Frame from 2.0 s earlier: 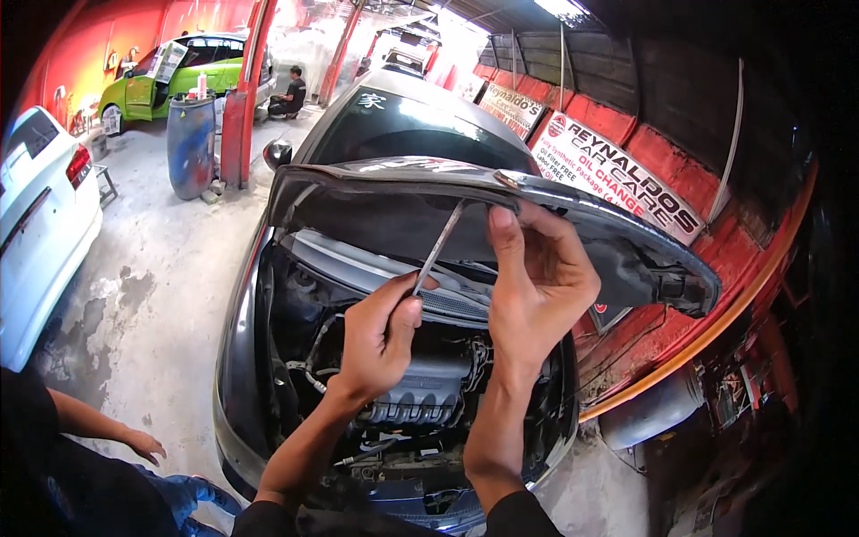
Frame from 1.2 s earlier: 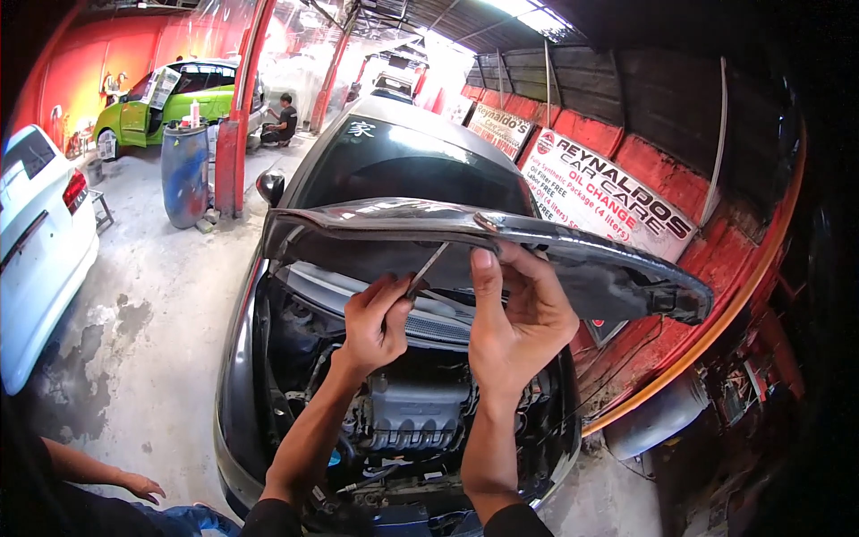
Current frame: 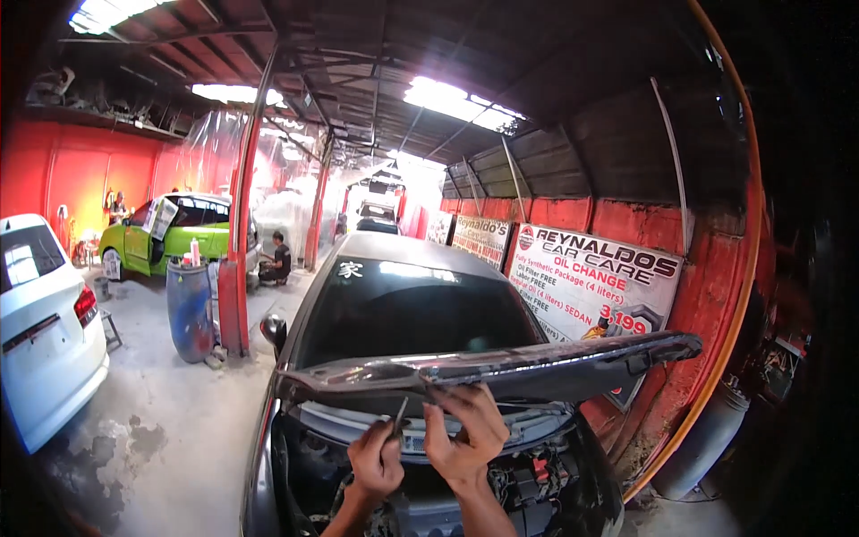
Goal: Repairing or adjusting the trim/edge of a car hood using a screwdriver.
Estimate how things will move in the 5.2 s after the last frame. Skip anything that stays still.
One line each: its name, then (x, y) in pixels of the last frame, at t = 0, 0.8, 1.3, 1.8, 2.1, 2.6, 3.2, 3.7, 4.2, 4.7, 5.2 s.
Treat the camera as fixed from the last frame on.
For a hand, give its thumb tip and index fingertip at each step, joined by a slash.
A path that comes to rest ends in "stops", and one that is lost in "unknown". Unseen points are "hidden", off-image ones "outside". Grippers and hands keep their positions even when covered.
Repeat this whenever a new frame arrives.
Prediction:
screwdriver with green-black handle: (397, 426) (388, 443) (376, 442) (302, 457) (285, 464) (304, 480) (351, 478) (327, 476) (321, 475) (378, 461) (369, 500)
black rubber hood seal strip: (429, 395) (405, 406) (400, 409) (386, 404) (354, 399) (337, 402) (340, 400) (335, 400) (335, 399) (336, 399) (334, 390)
left hand: (391, 437)/(394, 423) (381, 453)/(381, 436) (373, 455)/(379, 442) (284, 493)/(295, 450) (279, 510)/(281, 464) outside/(306, 485) outside/(352, 476) outside/(333, 481) outside/(324, 476) outside/(379, 472) outside/(403, 514)
right hand: (435, 405)/(435, 393) (413, 412)/(416, 415) (407, 419)/(415, 417) (394, 410)/(401, 417) (367, 406)/(378, 409) (341, 404)/(358, 416) (344, 404)/(363, 409) (341, 407)/(362, 409) (339, 408)/(361, 408) (337, 408)/(361, 412) (340, 398)/(360, 387)

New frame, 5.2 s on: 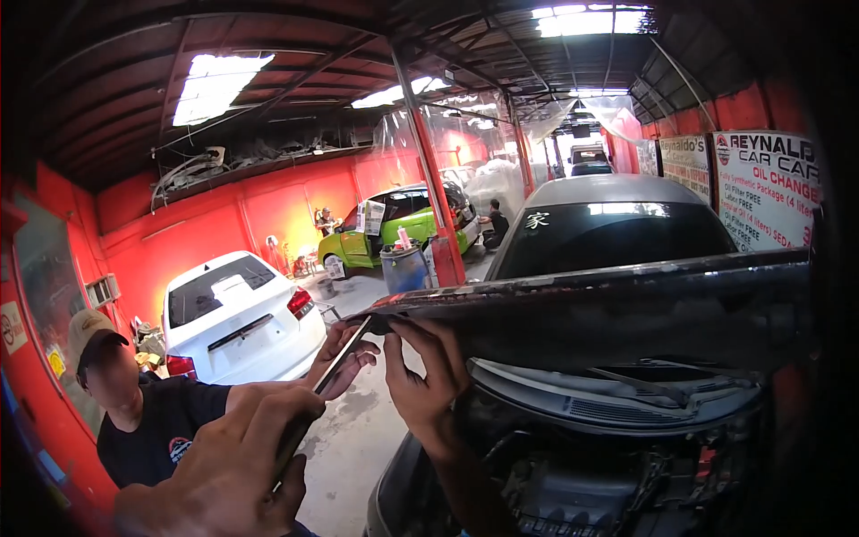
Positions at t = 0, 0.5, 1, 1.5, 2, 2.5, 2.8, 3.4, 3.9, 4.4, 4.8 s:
screwdriver with green-black handle: (314, 392) (411, 409) (480, 381) (502, 379) (510, 355) (519, 354) (504, 382) (506, 349) (518, 410) (454, 432) (467, 409)
black rubber hood seal strip: (381, 325) (407, 319) (418, 321) (419, 335) (413, 331) (415, 331) (421, 330) (418, 327) (418, 332) (432, 328) (441, 333)
left hand: (300, 474)/(314, 406) (425, 487)/(435, 481) (555, 448)/(537, 440) (574, 422)/(560, 428) (599, 402)/(614, 382) (599, 398)/(614, 376) (575, 436)/(583, 419) (600, 391)/(612, 377) (563, 479)/(568, 464) outside/(481, 526) (504, 511)/(500, 491)
right hand: (397, 334)/(399, 323) (410, 325)/(416, 322) (420, 320)/(435, 327) (425, 335)/(431, 333) (423, 337)/(423, 321) (417, 337)/(420, 340) (423, 337)/(428, 344) (419, 337)/(419, 335) (426, 347)/(427, 342) (436, 333)/(442, 323) (447, 340)/(440, 350)

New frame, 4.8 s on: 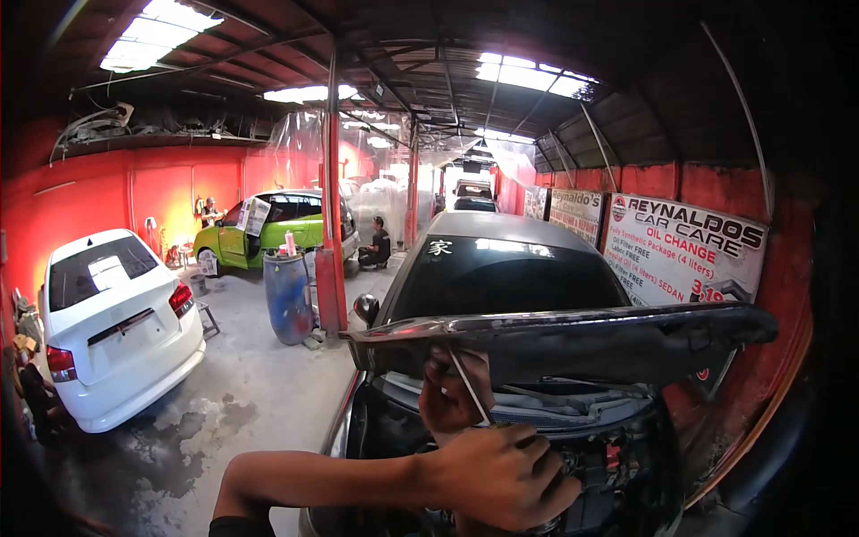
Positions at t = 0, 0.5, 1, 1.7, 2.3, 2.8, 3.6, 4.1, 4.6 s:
screwdriver with green-black handle: (485, 419) (502, 413) (514, 385) (503, 392) (515, 359) (512, 373) (474, 434) (462, 423) (479, 418)
black rubber hood seal strip: (424, 353) (424, 357) (425, 353) (423, 356) (419, 352) (421, 355) (409, 370) (411, 372) (419, 382)
left hand: (546, 489)/(544, 473) (583, 460)/(566, 452) (586, 407)/(582, 399) (571, 425)/(570, 413) (580, 385)/(581, 375) (589, 406)/(595, 386) (528, 513)/(529, 501) (512, 483)/(498, 478) (552, 467)/(524, 471)
right hand: (430, 360)/(427, 369) (429, 367)/(427, 377) (424, 371)/(424, 376) (422, 376)/(424, 375) (409, 369)/(415, 369) (419, 374)/(423, 377) (402, 369)/(405, 354) (409, 376)/(408, 361) (419, 379)/(412, 366)

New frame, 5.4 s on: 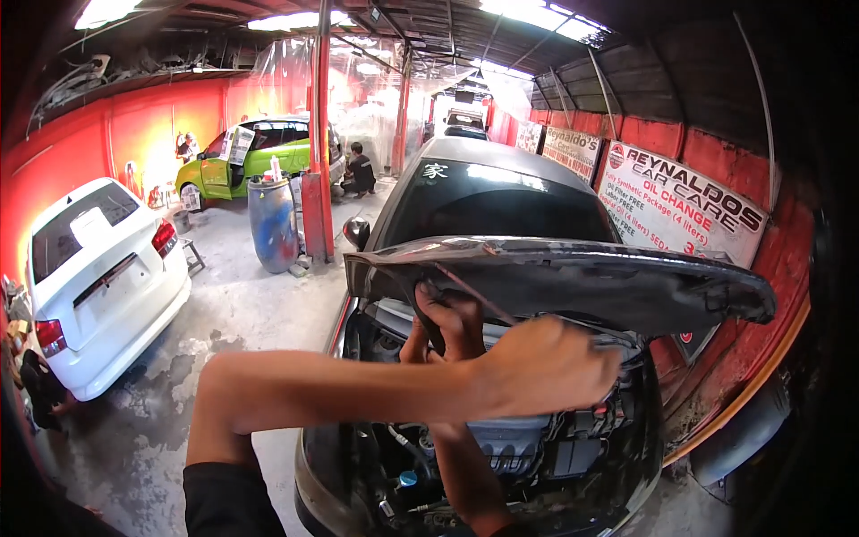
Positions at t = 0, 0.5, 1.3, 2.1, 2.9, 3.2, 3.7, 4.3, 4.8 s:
screwdriver with green-black handle: (510, 322) (493, 303) (440, 415) (407, 385) (409, 364) (412, 382) (407, 368) (448, 323) (453, 303)
black rubber hood seal strip: (421, 309) (408, 305) (370, 301) (390, 310) (361, 297) (359, 297) (360, 297) (370, 298) (373, 298)
left hand: (576, 369)/(575, 357) (586, 349)/(594, 328) (490, 499)/(472, 488) (426, 483)/(428, 471) (483, 435)/(453, 437) (452, 445)/(444, 446) (462, 434)/(440, 439) (547, 373)/(530, 378) (551, 348)/(549, 340)
right hand: (408, 315)/(410, 292) (406, 319)/(413, 301) (373, 331)/(385, 320) (406, 281)/(378, 284) (372, 279)/(365, 298) (375, 286)/(360, 279) (374, 285)/(359, 276) (387, 293)/(375, 286) (391, 293)/(381, 282)

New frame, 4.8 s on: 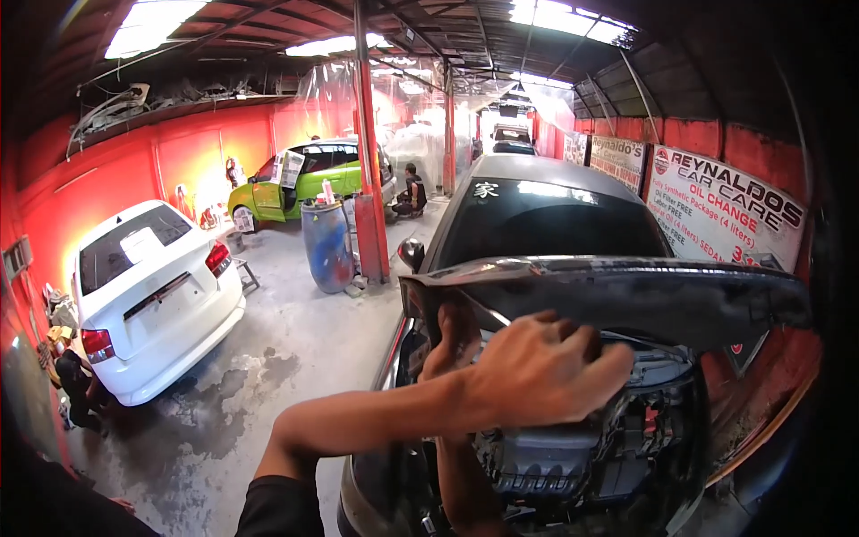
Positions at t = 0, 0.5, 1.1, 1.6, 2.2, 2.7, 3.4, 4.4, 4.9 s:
screwdriver with green-black handle: (506, 322) (465, 423) (437, 373) (444, 379) (444, 393) (444, 382) (496, 332) (349, 311) (378, 338)
black rubber hood seal strip: (431, 317) (412, 320) (426, 311) (420, 327) (424, 329) (422, 327) (430, 320) (463, 315) (467, 325)
left hand: (598, 365)/(596, 357) (514, 496)/(508, 488) (486, 463)/(462, 456) (466, 458)/(456, 448) (456, 465)/(447, 455) (476, 454)/(457, 447) (560, 389)/(570, 377) (310, 377)/(326, 364) (323, 414)/(353, 400)
right hand: (448, 313)/(438, 301) (430, 307)/(407, 302) (440, 296)/(420, 296) (443, 299)/(419, 305) (442, 303)/(419, 300) (439, 302)/(416, 294) (436, 311)/(420, 307) (437, 298)/(435, 307) (443, 306)/(443, 317)

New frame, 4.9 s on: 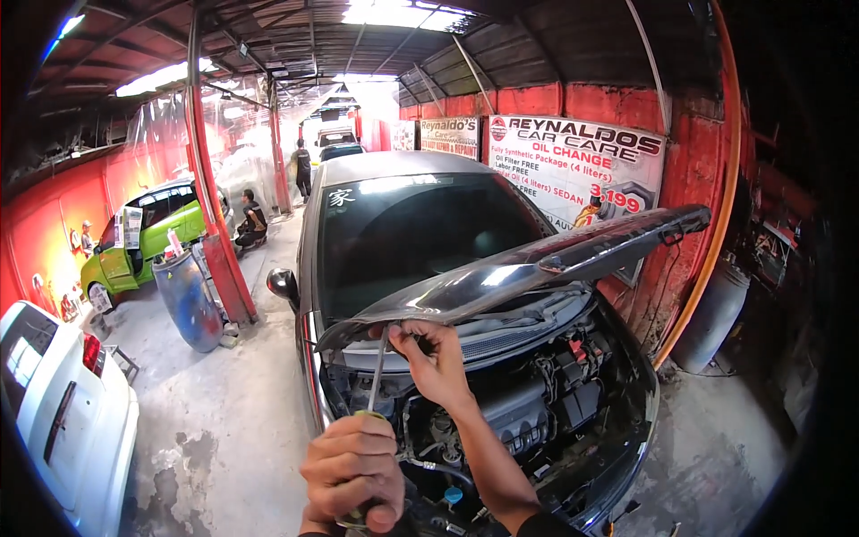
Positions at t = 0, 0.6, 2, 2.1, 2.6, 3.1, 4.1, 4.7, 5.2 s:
screwdriver with green-black handle: (372, 400) (374, 357) (381, 383) (388, 384) (458, 356) (426, 410) (439, 407) (450, 382) (448, 354)
black rubber hood seal strip: (421, 342) (407, 347) (389, 346) (393, 346) (384, 354) (378, 365) (365, 372) (373, 367) (365, 361)
left hand: (382, 514)/(379, 477) (365, 384)/(355, 414) (369, 471)/(364, 457) (394, 476)/(380, 458) (538, 356)/(524, 374) (492, 441)/(484, 443) (511, 444)/(499, 443) (537, 404)/(526, 406) (533, 362)/(540, 351)
right hand: (389, 333)/(391, 344) (383, 331)/(396, 349) (366, 337)/(364, 334) (369, 334)/(371, 339) (362, 341)/(354, 340) (358, 349)/(353, 339) (341, 359)/(342, 345) (352, 352)/(346, 343) (352, 346)/(347, 340)

